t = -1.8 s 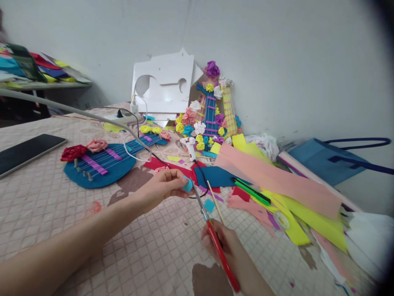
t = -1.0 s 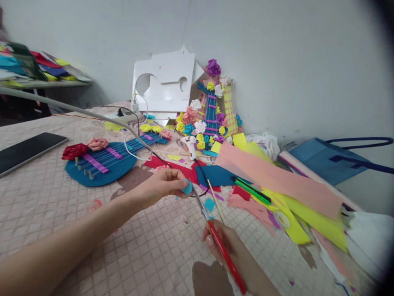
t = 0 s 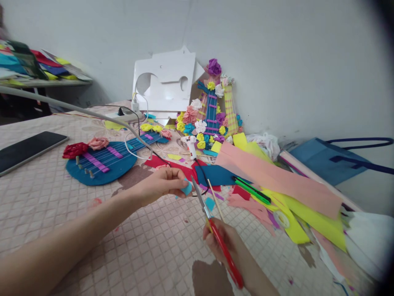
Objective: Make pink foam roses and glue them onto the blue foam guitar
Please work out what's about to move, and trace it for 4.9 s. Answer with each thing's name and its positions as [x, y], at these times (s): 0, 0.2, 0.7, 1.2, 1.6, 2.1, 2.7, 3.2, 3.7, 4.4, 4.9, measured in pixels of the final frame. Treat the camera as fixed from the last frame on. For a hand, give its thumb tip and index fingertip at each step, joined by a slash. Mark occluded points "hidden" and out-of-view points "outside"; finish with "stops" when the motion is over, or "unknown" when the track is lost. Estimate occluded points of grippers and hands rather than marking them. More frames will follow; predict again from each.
red and yellow handled scissors: [211, 226] [218, 215] [222, 216] [214, 219] [208, 222] [208, 222] [208, 223] [208, 222] [209, 222] [229, 213] [243, 204]
thin wooden stick: [217, 203] [212, 188] [215, 191] [216, 198] [218, 204] [217, 203] [217, 203] [217, 204] [217, 203] [218, 202] [227, 216]
small rounded light-blue foam piece: [187, 187] [196, 201] [204, 214] [191, 183] stops
left hand: [191, 185]/[185, 186] [199, 196]/[193, 199] [209, 217]/[201, 218] [193, 183]/[186, 185] [192, 181]/[185, 183] [190, 181]/[185, 184] [190, 180]/[185, 183] [190, 181]/[185, 183] [190, 179]/[183, 181] [182, 173]/[187, 171] [209, 207]/[209, 210]
right hand: [202, 231]/[206, 238] [201, 226]/[202, 223] [202, 221]/[205, 227] unknown

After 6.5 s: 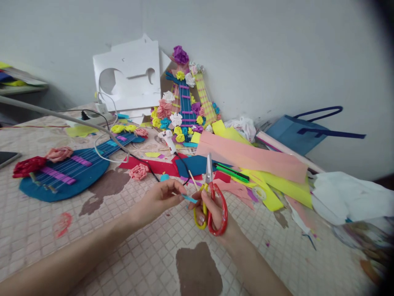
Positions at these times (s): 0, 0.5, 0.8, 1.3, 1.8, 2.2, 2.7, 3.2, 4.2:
red and yellow handled scissors: [211, 192] [218, 190] [215, 191] [211, 191] [205, 195] [206, 195] [215, 190] [211, 191] [205, 195]
small squarish light-blue foam piece: [190, 199] [190, 202] [188, 200] [189, 208] [185, 216] [185, 204] [191, 201] [191, 205] [187, 209]
left hand: [186, 197]/[185, 197] [186, 190]/[188, 195] [189, 199]/[183, 201] [190, 200]/[184, 206] [192, 202]/[185, 205] [186, 193]/[181, 195] [182, 205]/[188, 198] [190, 206]/[186, 208] [189, 215]/[186, 201]
right hand: [203, 190]/[196, 199] [198, 198]/[201, 193] [196, 199]/[199, 194] [193, 203]/[196, 197] [188, 209]/[190, 202] [189, 207]/[191, 202] [198, 201]/[198, 195] [195, 202]/[195, 197] [190, 210]/[191, 201]

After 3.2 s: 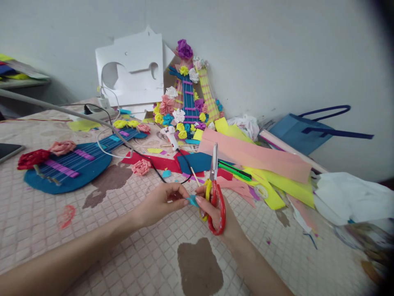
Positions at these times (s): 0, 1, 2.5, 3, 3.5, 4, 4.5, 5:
small squarish light-blue foam piece: [193, 201] [189, 204] [190, 205] [190, 205] [191, 205] [190, 206] stops
left hand: [192, 202]/[188, 203] [191, 210]/[188, 197] [193, 206]/[185, 208] [192, 198]/[186, 206] [192, 205]/[184, 207] [193, 206]/[183, 208] [193, 201]/[186, 208] [194, 214]/[187, 216]
right hand: [197, 198]/[197, 193] [192, 206]/[193, 197] [194, 202]/[196, 195] [195, 201]/[197, 195] [195, 202]/[196, 195] [192, 202]/[195, 196] stops

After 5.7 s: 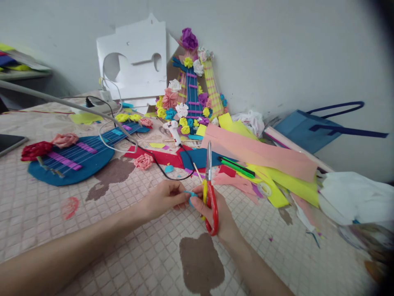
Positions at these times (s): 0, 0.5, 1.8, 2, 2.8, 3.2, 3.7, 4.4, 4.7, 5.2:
red and yellow handled scissors: [209, 187] [209, 190] [192, 200] [192, 201] [193, 201] [194, 200] [193, 200] [212, 188] [213, 188] [210, 189]
thin wooden stick: [198, 173] [198, 174] [199, 184] [199, 184] [199, 185] [200, 185] [199, 184] [197, 176] stops
small squarish light-blue foam piece: [192, 197] [186, 181] [174, 161] [175, 161] [174, 160] [174, 161] [175, 164] [186, 189] [188, 202] [188, 202]
left hand: [194, 196]/[184, 203] [187, 180]/[182, 185] [174, 159]/[171, 166] [174, 160]/[171, 166] [173, 159]/[171, 165] [175, 161]/[172, 167] [178, 163]/[173, 169] [189, 187]/[183, 192] [192, 205]/[187, 207] [196, 192]/[191, 192]
right hand: [191, 200]/[195, 193] [197, 194]/[193, 197] [179, 211]/[183, 212] [180, 211]/[186, 213] unknown

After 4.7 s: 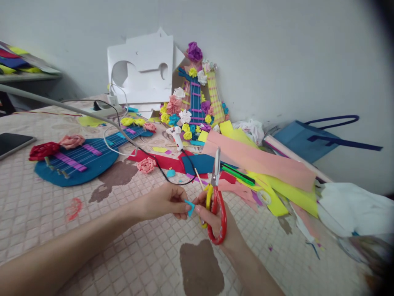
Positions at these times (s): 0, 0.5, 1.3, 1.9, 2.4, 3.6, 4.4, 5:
small squarish light-blue foam piece: [190, 207] [190, 207] [190, 204] [194, 200] [194, 203] [193, 205] [192, 210] [193, 206]
left hand: [195, 210]/[189, 212] [198, 198]/[193, 198] [184, 205]/[194, 206] [195, 202]/[190, 201] [197, 205]/[191, 203] [196, 202]/[190, 198] [193, 210]/[192, 201] [199, 207]/[191, 209]
right hand: [196, 209]/[198, 203] [195, 205]/[198, 203] [198, 201]/[203, 198] [199, 203]/[202, 199] [197, 204]/[201, 200] [197, 201]/[200, 200] [194, 205]/[198, 199] [198, 202]/[201, 198]

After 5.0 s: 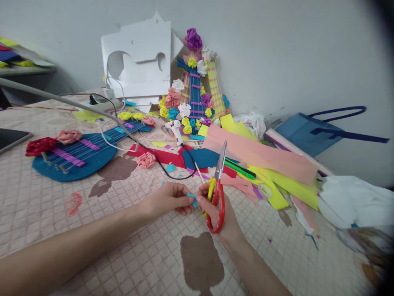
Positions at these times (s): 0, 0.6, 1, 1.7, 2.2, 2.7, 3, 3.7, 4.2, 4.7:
left hand: [200, 201]/[191, 203] [201, 203]/[193, 208] [201, 211]/[195, 213] [200, 202]/[192, 207] [201, 203]/[192, 208] [203, 213]/[196, 213] [201, 213]/[194, 213] [198, 198]/[189, 203] [197, 204]/[188, 205] [198, 200]/[190, 204]
right hand: [198, 196]/[202, 192] [198, 197]/[202, 192] [198, 197]/[202, 191] [202, 188]/[201, 193] [196, 194]/[200, 192] stops

